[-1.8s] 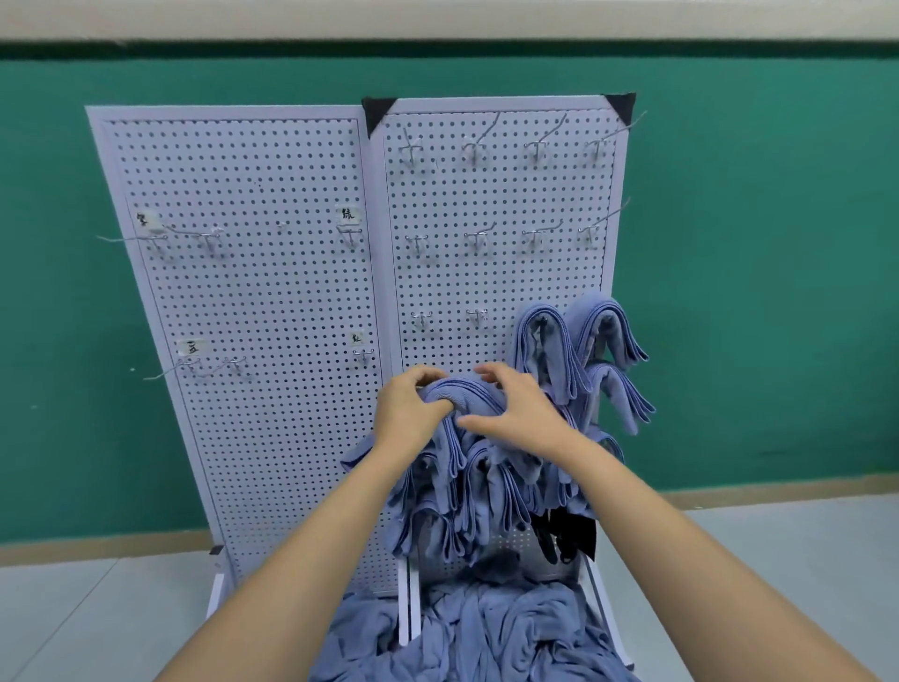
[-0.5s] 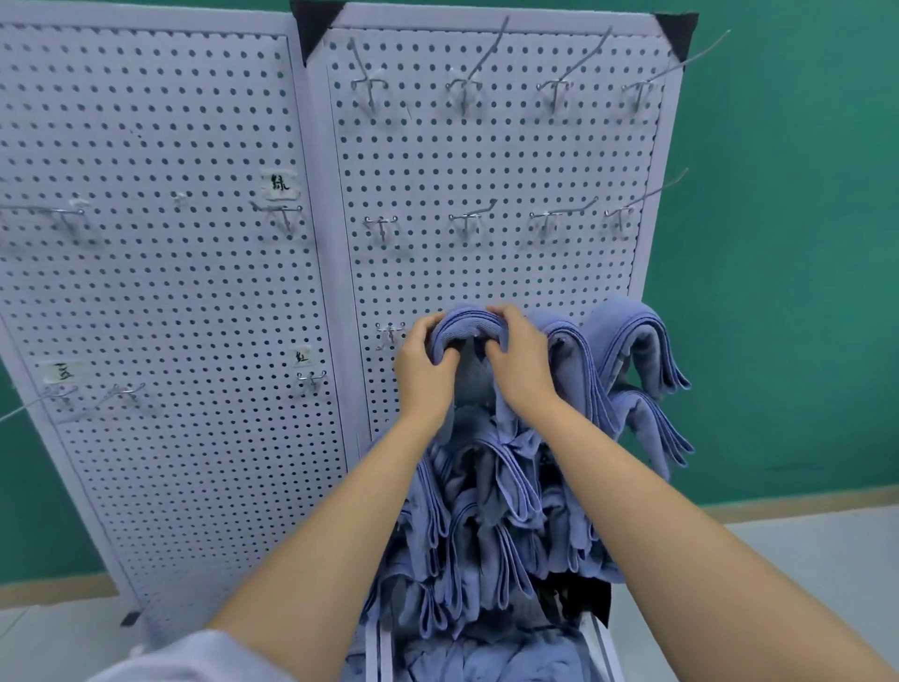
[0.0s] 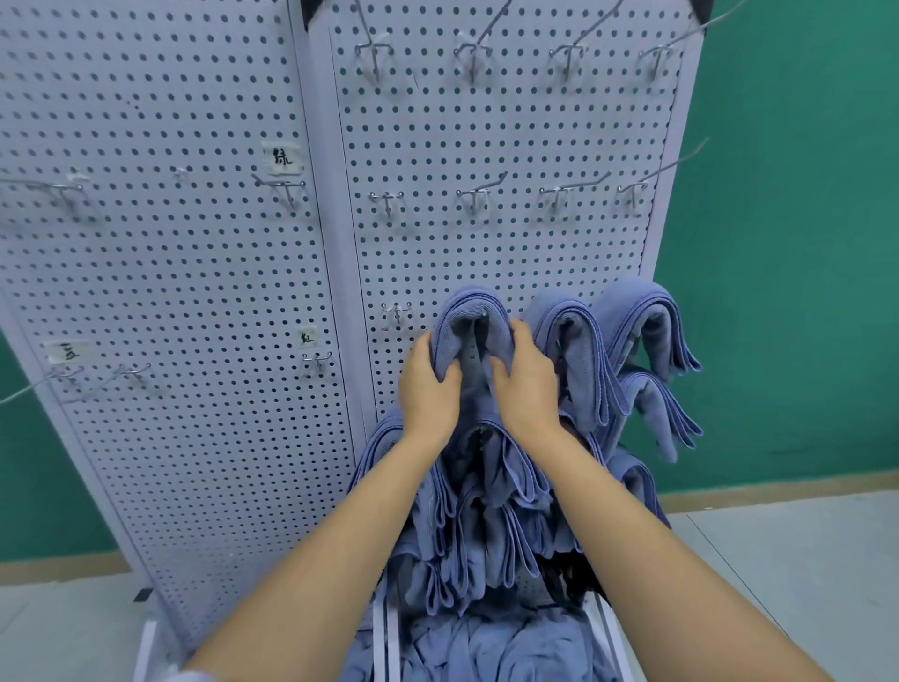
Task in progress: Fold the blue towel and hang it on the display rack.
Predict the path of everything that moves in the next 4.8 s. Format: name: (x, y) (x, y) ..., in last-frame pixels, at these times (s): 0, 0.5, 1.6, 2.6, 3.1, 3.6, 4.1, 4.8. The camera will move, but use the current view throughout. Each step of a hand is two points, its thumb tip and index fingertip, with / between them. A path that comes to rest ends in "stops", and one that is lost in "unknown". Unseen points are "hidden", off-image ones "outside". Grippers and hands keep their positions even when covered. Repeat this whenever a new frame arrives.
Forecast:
blue towel: (472, 318) (477, 326) hidden (469, 336) stops
blue towel: hidden hidden outside outside (423, 639) outside outside (413, 658)
left hand: (450, 360)/(452, 337) (454, 399)/(428, 366) outside (440, 647)/(439, 656) (438, 506)/(439, 520) outside/(440, 681) (398, 566)/(415, 569) (357, 549)/(366, 541)
right hand: (495, 356)/(505, 322) (492, 408)/(512, 378) outside (469, 643)/(470, 650) (475, 487)/(469, 497) (496, 474)/(483, 483) (481, 513)/(478, 517) (517, 509)/(495, 531)

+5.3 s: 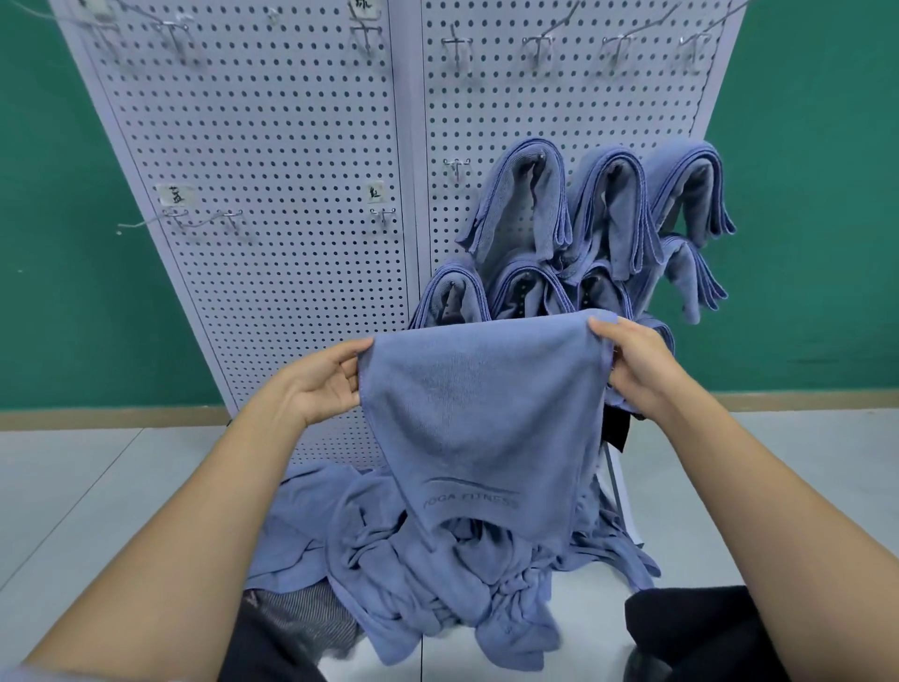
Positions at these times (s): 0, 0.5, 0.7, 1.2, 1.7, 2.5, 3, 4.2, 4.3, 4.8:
blue towel: (482, 419) (470, 422) (473, 428) (469, 436) (464, 418) (477, 442) (477, 429) (517, 345) (505, 290) (507, 292)
left hand: (377, 345)/(385, 345) (361, 344)/(363, 346) (361, 351)/(358, 346) (366, 375)/(369, 350) (358, 343)/(358, 357) (477, 333)/(482, 334) (474, 342)/(489, 341) (467, 386)/(454, 386) (475, 383)/(473, 407) (383, 337)/(381, 339)
right hand: (589, 325)/(586, 326) (586, 341)/(586, 342) (589, 337)/(595, 343) (589, 369)/(583, 347) (581, 350)/(597, 362) (497, 348)/(479, 343) (502, 378)/(501, 339) (501, 224)/(515, 242) (514, 138)/(526, 161) (638, 225)/(627, 241)

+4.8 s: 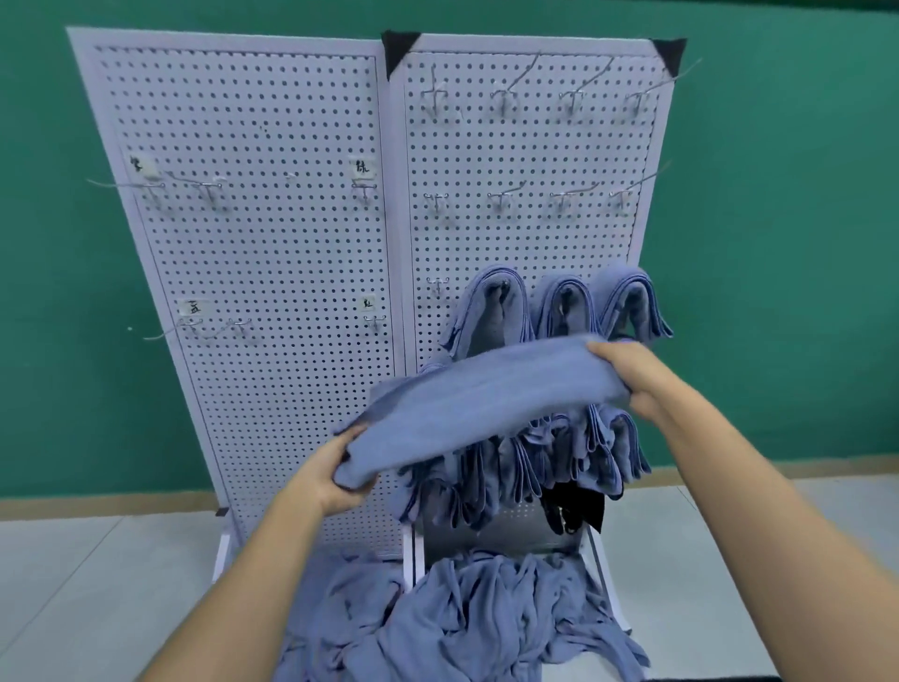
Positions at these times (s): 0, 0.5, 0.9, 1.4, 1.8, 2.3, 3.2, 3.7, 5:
blue towel: (480, 398) (423, 446) (409, 450) (414, 387) (429, 379) (471, 370) (431, 356) (444, 300) (433, 295)
left hand: (374, 437)/(372, 440) (311, 430)/(319, 436) (297, 430)/(300, 444) (267, 383)/(298, 383) (329, 397)/(304, 394) (393, 379)/(391, 374) (411, 343)/(416, 334) (419, 311)/(430, 292) (415, 343)/(412, 336)
right hand: (584, 344)/(578, 353) (535, 422)/(532, 432) (525, 424)/(532, 436) (561, 376)/(553, 372) (541, 347)/(550, 338) (468, 275)/(478, 270) (469, 361)/(476, 334) (467, 300)/(466, 280) (456, 353)/(460, 337)

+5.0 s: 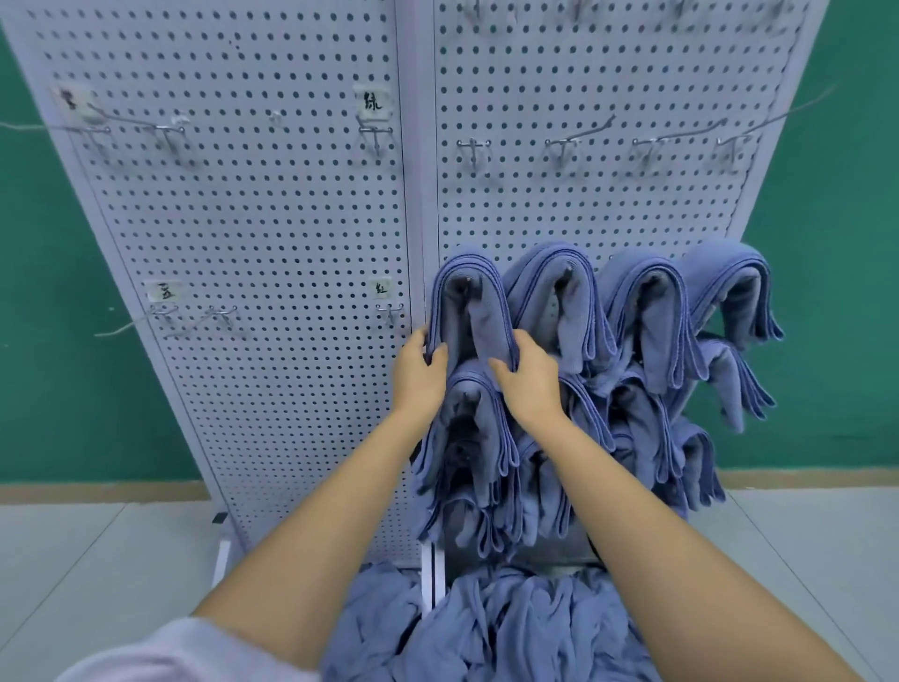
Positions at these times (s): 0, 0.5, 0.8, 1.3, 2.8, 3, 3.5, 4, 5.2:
blue towel: hidden hidden hidden (523, 650) outside (505, 668) (514, 620) (481, 557) (502, 605)
left hand: (441, 342)/(436, 332) (458, 493)/(462, 478) (479, 645)/(484, 636) (496, 650)/(502, 645) (528, 664)/(497, 639) (531, 636)/(527, 616) (477, 500)/(500, 513) (456, 463)/(488, 473) (375, 498)/(383, 513)
right hand: (495, 357)/(498, 336) (522, 522)/(519, 494) (553, 668)/(543, 648) (561, 665)/(556, 658) (561, 527)/(549, 530) (566, 500)/(553, 496) (546, 514)/(549, 523) (546, 530)/(547, 548) (630, 497)/(631, 510)

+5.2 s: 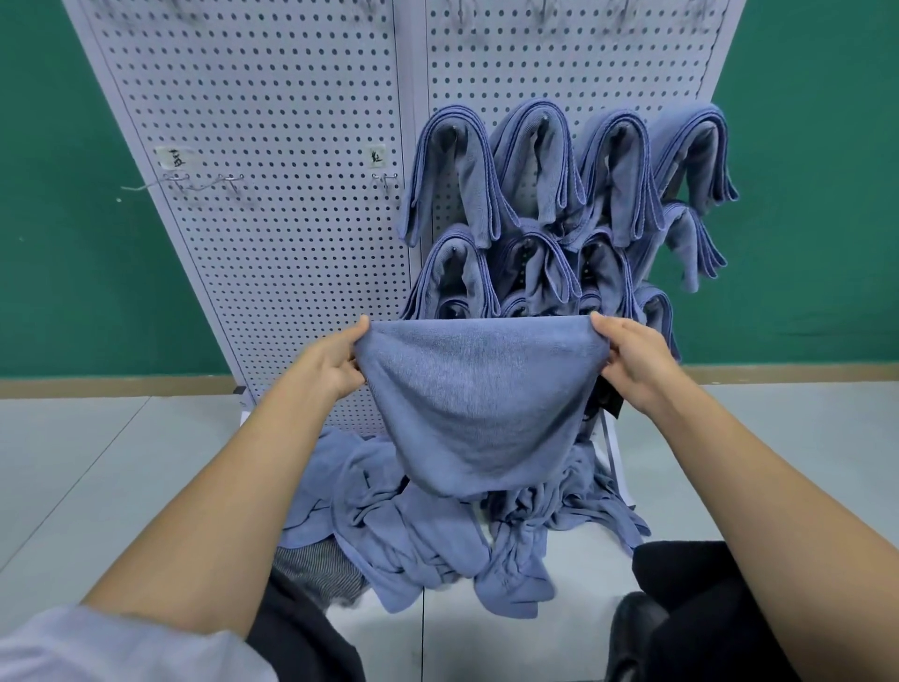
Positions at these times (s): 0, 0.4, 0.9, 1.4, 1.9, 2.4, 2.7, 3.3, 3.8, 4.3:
blue towel: (480, 401) (482, 408) (473, 403) (452, 401) (470, 411) (469, 410) (485, 402) (507, 393) (531, 403) (549, 291)
left hand: (377, 322)/(384, 334) (374, 332)/(366, 327) (356, 346)/(362, 330) (337, 323)/(337, 327) (457, 318)/(460, 316) (465, 322)/(483, 312) (467, 319)/(492, 311) (488, 305)/(504, 313) (472, 328)/(478, 332) (485, 374)/(491, 394)
right hand: (587, 317)/(587, 324) (595, 330)/(596, 323) (599, 344)/(597, 338) (569, 332)/(572, 340) (485, 327)/(488, 326) (517, 333)/(497, 311) (503, 344)/(517, 340) (517, 330)/(550, 342) (537, 300)/(567, 320) (601, 158)/(629, 189)

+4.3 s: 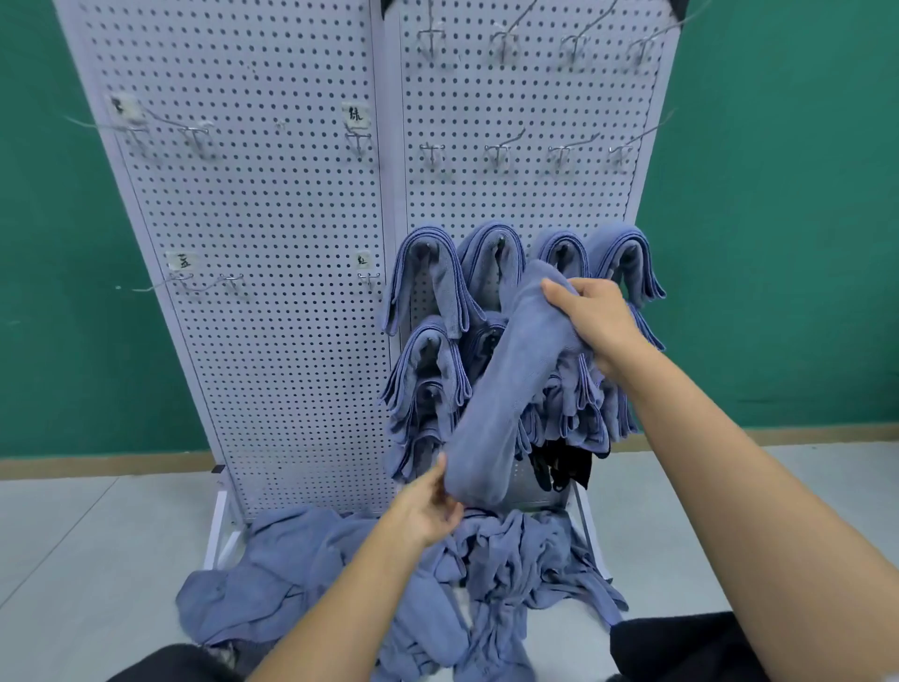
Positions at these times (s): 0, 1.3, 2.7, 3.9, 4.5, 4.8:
blue towel: (508, 382) (481, 428) (525, 280) (590, 254) (701, 154) (717, 68)
left hand: (457, 455)/(462, 474) (392, 417)/(401, 422) (428, 283)/(403, 279) (550, 236)/(548, 227) (658, 166)/(663, 150) (671, 73)/(690, 58)
right hand: (542, 281)/(565, 306) (559, 388)/(551, 397) (619, 267)/(619, 251) (651, 257)/(641, 239) (711, 172)/(704, 148) (731, 92)/(727, 63)

